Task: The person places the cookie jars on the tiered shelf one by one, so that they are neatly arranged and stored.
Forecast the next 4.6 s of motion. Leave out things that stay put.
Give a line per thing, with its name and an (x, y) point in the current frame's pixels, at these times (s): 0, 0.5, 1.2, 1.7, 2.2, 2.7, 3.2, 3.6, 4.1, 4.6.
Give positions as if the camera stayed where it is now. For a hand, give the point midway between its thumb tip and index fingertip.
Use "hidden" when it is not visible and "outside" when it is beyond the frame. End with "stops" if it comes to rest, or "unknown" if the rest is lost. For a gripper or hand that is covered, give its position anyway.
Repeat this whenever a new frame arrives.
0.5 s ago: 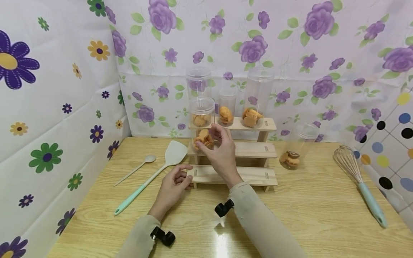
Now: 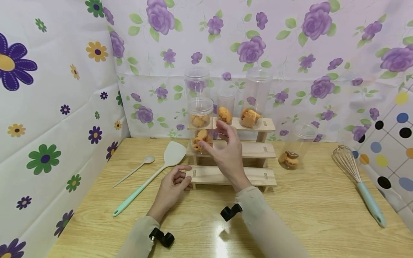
clear jar of chocolate swirl cookies: (297, 147) (297, 147) (297, 147) (297, 147) (297, 147) (297, 146) (297, 146) (298, 147) (308, 135) (312, 122)
right hand: (206, 132) (235, 133) (284, 128) (316, 127) (302, 139) (291, 146) (290, 148) (291, 147) (298, 139) (299, 129)

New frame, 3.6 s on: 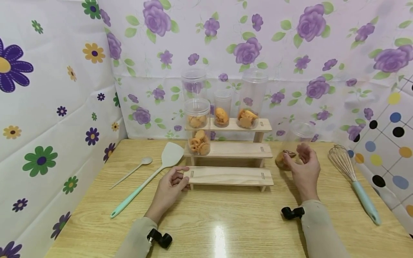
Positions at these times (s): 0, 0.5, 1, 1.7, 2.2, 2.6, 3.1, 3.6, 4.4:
clear jar of chocolate swirl cookies: (294, 146) (304, 134) (307, 122) (272, 121) (249, 124) (234, 123) (227, 127) stops
right hand: (287, 147) (294, 139) (295, 129) (264, 128) (243, 130) (229, 128) (225, 131) (223, 133) (230, 131)

